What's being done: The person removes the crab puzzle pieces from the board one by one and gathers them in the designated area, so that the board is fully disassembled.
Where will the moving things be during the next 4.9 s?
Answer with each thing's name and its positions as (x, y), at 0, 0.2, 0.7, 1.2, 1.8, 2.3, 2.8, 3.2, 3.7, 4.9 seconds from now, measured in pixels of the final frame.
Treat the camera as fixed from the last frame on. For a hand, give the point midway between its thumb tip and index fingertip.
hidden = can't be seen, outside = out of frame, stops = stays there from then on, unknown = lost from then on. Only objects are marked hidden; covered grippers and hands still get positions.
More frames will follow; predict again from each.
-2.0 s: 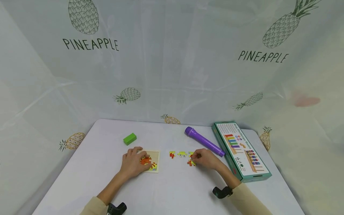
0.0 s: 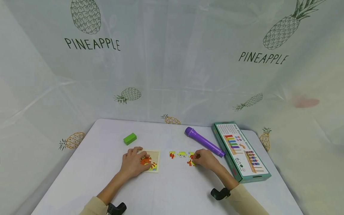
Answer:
right hand: (194, 163) (194, 164) (195, 164) (189, 160) (158, 163) (149, 162) (148, 162) stops

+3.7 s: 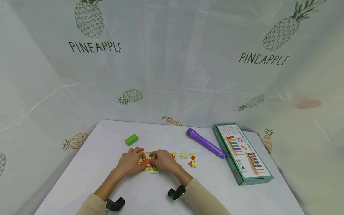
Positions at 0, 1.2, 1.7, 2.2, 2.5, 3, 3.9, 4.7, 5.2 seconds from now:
orange crab body puzzle piece: (148, 161) (148, 161) (148, 160) (148, 160) (151, 160) (173, 162) (184, 163) stops
right hand: (149, 162) (149, 160) (148, 159) (148, 160) (152, 158) (174, 161) (185, 163) stops

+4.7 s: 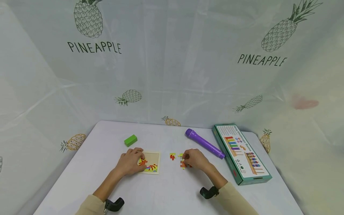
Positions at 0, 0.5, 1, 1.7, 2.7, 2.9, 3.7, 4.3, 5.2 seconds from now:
right hand: (184, 164) (184, 164) (183, 163) (170, 162) (148, 164) (147, 165) (145, 164) stops

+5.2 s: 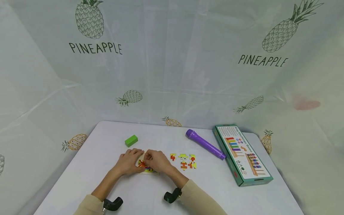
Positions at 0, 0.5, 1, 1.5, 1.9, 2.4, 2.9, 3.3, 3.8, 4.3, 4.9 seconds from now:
orange and yellow crab left-side puzzle piece: (141, 162) (150, 159) (167, 161) (173, 165) (174, 165) (173, 165) hidden hidden hidden hidden hidden
right hand: (144, 163) (152, 160) (169, 161) (176, 164) (176, 165) (176, 165) (166, 167) (154, 171) (154, 171) (154, 170) (156, 169)

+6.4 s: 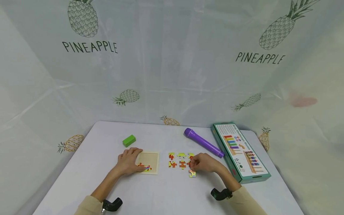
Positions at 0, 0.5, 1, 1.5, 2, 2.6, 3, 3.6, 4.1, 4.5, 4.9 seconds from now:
purple and yellow edge puzzle piece: (147, 168) (147, 168) (147, 168) (147, 168) (147, 168) (147, 168) (147, 168) (145, 171) (153, 170) (178, 173) (182, 174)
right hand: (193, 172) (193, 172) (193, 171) (191, 170) (172, 169) (150, 170) (148, 172) (147, 171) (155, 170) (179, 173) (185, 174)

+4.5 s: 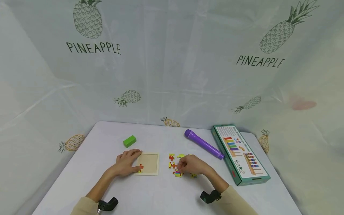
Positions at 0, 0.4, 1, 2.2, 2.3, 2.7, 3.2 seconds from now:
right hand: (179, 173) (185, 175) (185, 173) (143, 171) (142, 171) (140, 169) (148, 166)

